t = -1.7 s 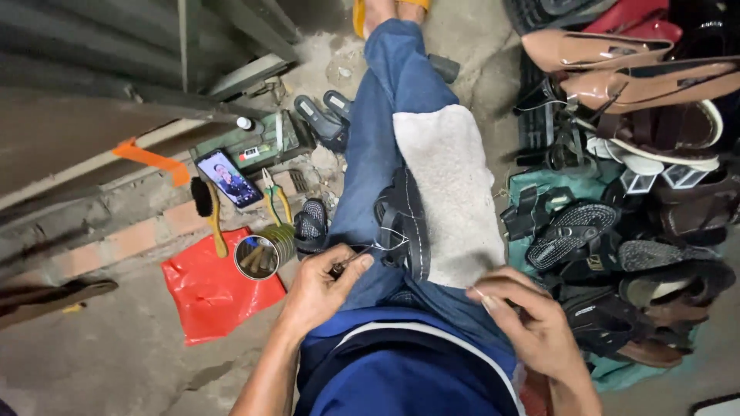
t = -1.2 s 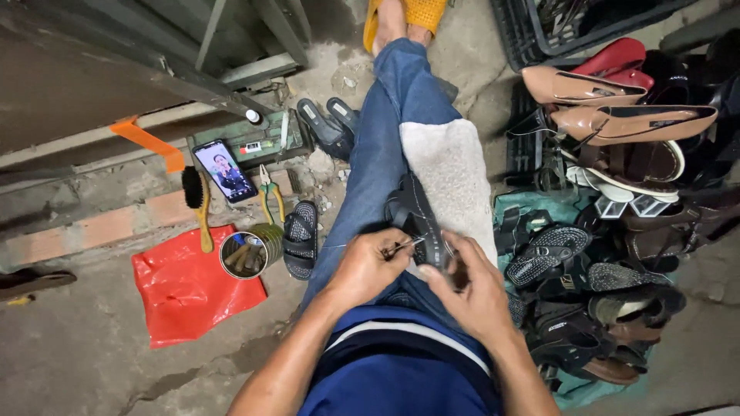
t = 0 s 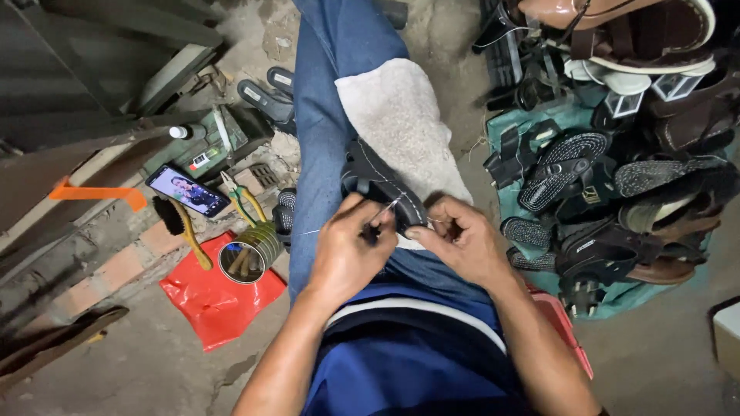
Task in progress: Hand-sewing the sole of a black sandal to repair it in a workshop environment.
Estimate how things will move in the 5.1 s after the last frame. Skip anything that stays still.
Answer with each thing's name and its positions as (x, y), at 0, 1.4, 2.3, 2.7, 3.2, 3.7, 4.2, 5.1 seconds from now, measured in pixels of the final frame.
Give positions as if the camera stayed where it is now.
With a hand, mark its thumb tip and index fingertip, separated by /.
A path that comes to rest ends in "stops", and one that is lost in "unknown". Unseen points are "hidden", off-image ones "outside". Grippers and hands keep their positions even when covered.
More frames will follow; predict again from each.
black sandal with white stitching: (384, 185) (353, 194) (404, 188) (408, 185) (408, 187) (393, 201) (376, 198) (359, 205)
stitching awl: (372, 229) (330, 248) (388, 239) (385, 225) (384, 226) (376, 233) (368, 221) (366, 234)
white thread: (393, 205) (354, 223) (334, 219) (319, 219) (319, 219) (319, 219) (292, 224) (293, 228)
left hand: (389, 221)/(383, 230) (350, 233)/(350, 229) (403, 247)/(408, 215) (393, 249)/(409, 212) (393, 244)/(414, 206) (373, 272)/(401, 221) (364, 247)/(392, 213) (373, 238)/(370, 240)
right hand: (411, 228)/(434, 230) (444, 226)/(451, 261) (446, 230)/(464, 239) (449, 221)/(459, 222) (446, 221)/(451, 206) (425, 238)/(442, 234) (434, 241)/(428, 226) (405, 223)/(393, 212)

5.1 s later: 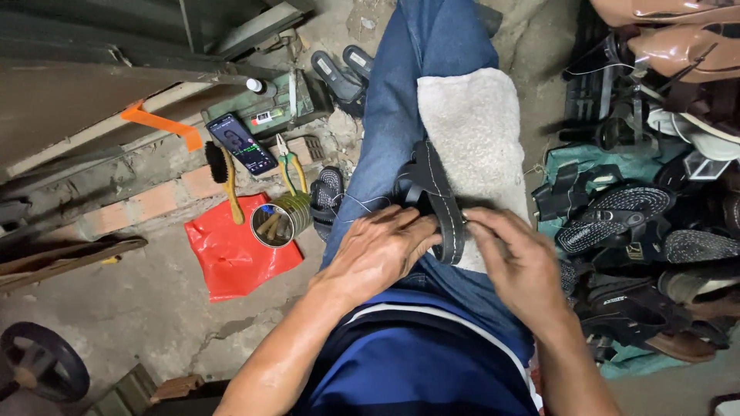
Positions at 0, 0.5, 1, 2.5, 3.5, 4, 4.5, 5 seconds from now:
stitching awl: (432, 229) (431, 235) (381, 233) (412, 232) (285, 283) (250, 292) (226, 189) (244, 198)
white thread: (364, 205) (360, 208) (397, 231) (360, 215) (371, 248) (369, 249) (374, 242) (374, 242)
left hand: (440, 234)/(433, 235) (438, 242)/(433, 232) (415, 251)/(376, 242) (439, 224)/(429, 230) (310, 296)/(314, 280) (260, 294)/(266, 289) (239, 189)/(227, 178) (240, 144)/(205, 117)
right hand: (472, 229)/(462, 214) (469, 236)/(465, 221) (467, 242)/(464, 214) (458, 253)/(478, 255) (450, 258)/(472, 254) (570, 251)/(580, 241) (454, 252)/(458, 219) (511, 233)/(500, 249)

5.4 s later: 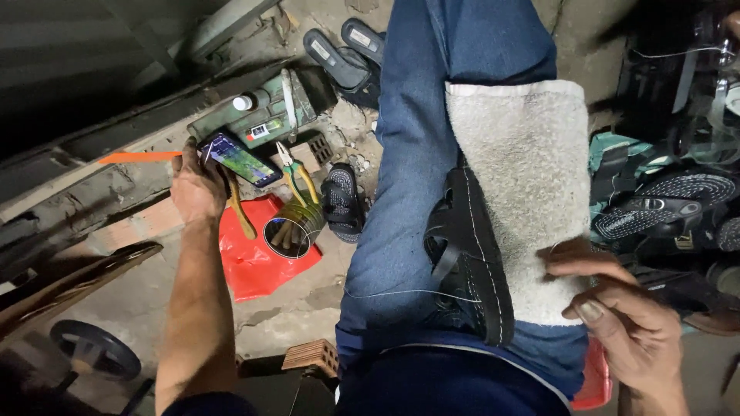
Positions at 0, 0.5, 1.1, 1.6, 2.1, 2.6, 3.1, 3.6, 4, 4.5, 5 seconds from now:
black sandal with white stitching: (469, 254) (469, 254) (506, 239) (513, 231) (518, 228) (514, 229) (511, 229) (524, 258) (503, 254) (478, 270) (475, 273)
stitching awl: (273, 235) (300, 250) (365, 300) (502, 308) (512, 334) (524, 312) (522, 313) (515, 316) (506, 292) (489, 314) (485, 307)
white thread: (410, 292) (410, 292) (460, 281) (529, 297) (567, 313) (598, 333) (598, 333) (598, 333) (598, 333) (366, 350) (520, 362)
left hand: (207, 160)/(191, 142) (284, 233)/(301, 221) (402, 286)/(404, 281) (525, 302)/(536, 296) (534, 328)/(554, 309) (529, 335)/(559, 321) (526, 335)/(558, 320) (513, 339)/(546, 320) (504, 325)/(538, 287) (482, 319)/(478, 319) (466, 315)/(473, 313)
right hand: (584, 302)/(566, 318) (461, 337)/(506, 262) (542, 305)/(549, 297) (554, 301)/(566, 302) (573, 290)/(580, 306) (576, 288)/(575, 298) (573, 287)/(569, 295) (553, 313)/(570, 324) (534, 322)/(568, 334) (529, 310)/(530, 275) (541, 319)/(535, 297)

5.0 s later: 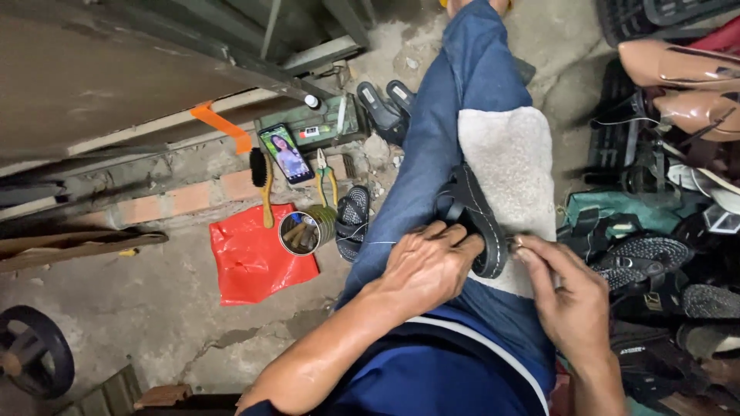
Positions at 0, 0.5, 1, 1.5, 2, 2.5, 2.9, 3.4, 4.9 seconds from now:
black sandal with white stitching: (474, 220) (460, 220) (457, 220) (457, 220) (474, 219) (477, 220) (478, 222) (483, 222) (493, 214)
stitching awl: (480, 245) (462, 246) (394, 250) (399, 257) (452, 268) (461, 268) (292, 269) (360, 258) (494, 270)
white thread: (506, 240) (492, 249) (426, 242) (446, 241) (487, 247) (486, 250) (403, 248) (444, 245) (416, 241)
left hand: (464, 250)/(469, 252) (468, 260)/(442, 246) (422, 262)/(387, 259) (426, 257)/(421, 260) (472, 273)/(462, 285) (479, 279)/(477, 271) (312, 261)/(313, 267) (384, 244)/(385, 243) (500, 259)/(496, 271)
right hand: (523, 257)/(519, 241) (510, 270)/(515, 232) (520, 294)/(499, 287) (472, 282)/(505, 233) (491, 272)/(511, 276) (498, 272)/(519, 283) (497, 272)/(515, 278) (504, 273)/(526, 287) (614, 285)/(592, 277)

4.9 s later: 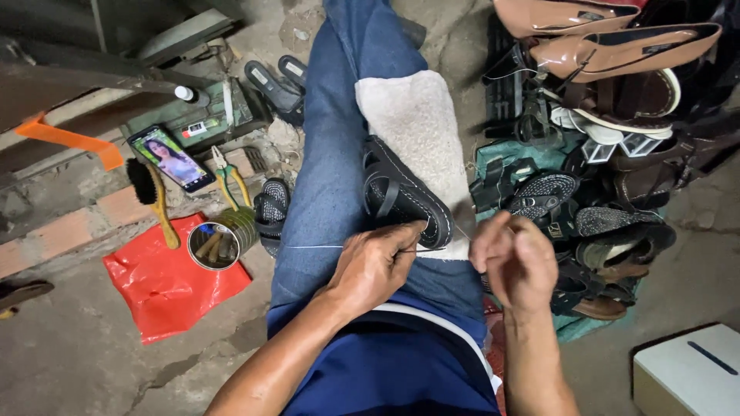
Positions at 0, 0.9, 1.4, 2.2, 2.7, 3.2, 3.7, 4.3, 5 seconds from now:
black sandal with white stitching: (405, 193) (417, 183) (418, 182) (404, 195) (387, 199) (383, 197) (389, 198) (376, 203) (376, 203)
stitching awl: (414, 251) (404, 215) (414, 215) (408, 225) (384, 227) (406, 225) (414, 231) (296, 247) (343, 249)
white thread: (324, 246) (365, 205) (352, 209) (352, 209) (493, 236) (459, 233) (460, 234) (357, 234) (380, 244)
left hand: (417, 239)/(416, 251) (416, 237)/(432, 209) (417, 234)/(442, 220) (406, 251)/(433, 228) (369, 249)/(394, 217) (388, 238)/(381, 246) (398, 242)/(390, 245) (323, 253)/(288, 263) (371, 247)/(369, 232)
right hand: (521, 238)/(502, 234) (467, 218)/(464, 233) (467, 218)/(464, 233) (432, 242)/(453, 248) (504, 211)/(498, 232) (435, 247)/(428, 244) (427, 242)/(426, 222) (434, 239)/(419, 223) (418, 286)/(429, 276)

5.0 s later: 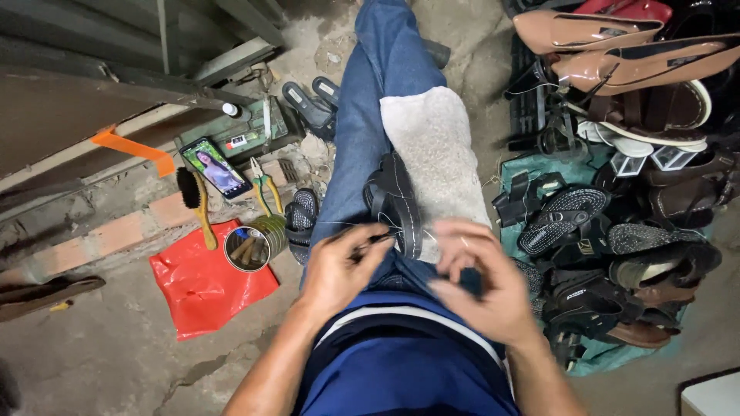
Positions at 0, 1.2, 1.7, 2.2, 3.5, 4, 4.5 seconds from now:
black sandal with white stitching: (395, 205) (416, 204) (397, 203) (397, 203) (433, 199) (469, 243) (482, 262)
stitching awl: (364, 247) (262, 269) (192, 280) (380, 258) (370, 261) (332, 250) hidden
white thread: (393, 229) (357, 245) (353, 239) (406, 238) (432, 246) (403, 268) (435, 259)
left hand: (390, 246)/(389, 232) (288, 268)/(280, 278) (208, 263)/(206, 264) (397, 252)/(405, 243) (388, 256)/(396, 237) (345, 256)/(336, 227) (360, 228)/(360, 217)
right hand: (433, 281)/(443, 272) (438, 252)/(464, 200) (506, 233)/(513, 233) (433, 235)/(435, 222) (464, 240)/(464, 243) (540, 286)/(533, 300) (589, 303)/(553, 287)

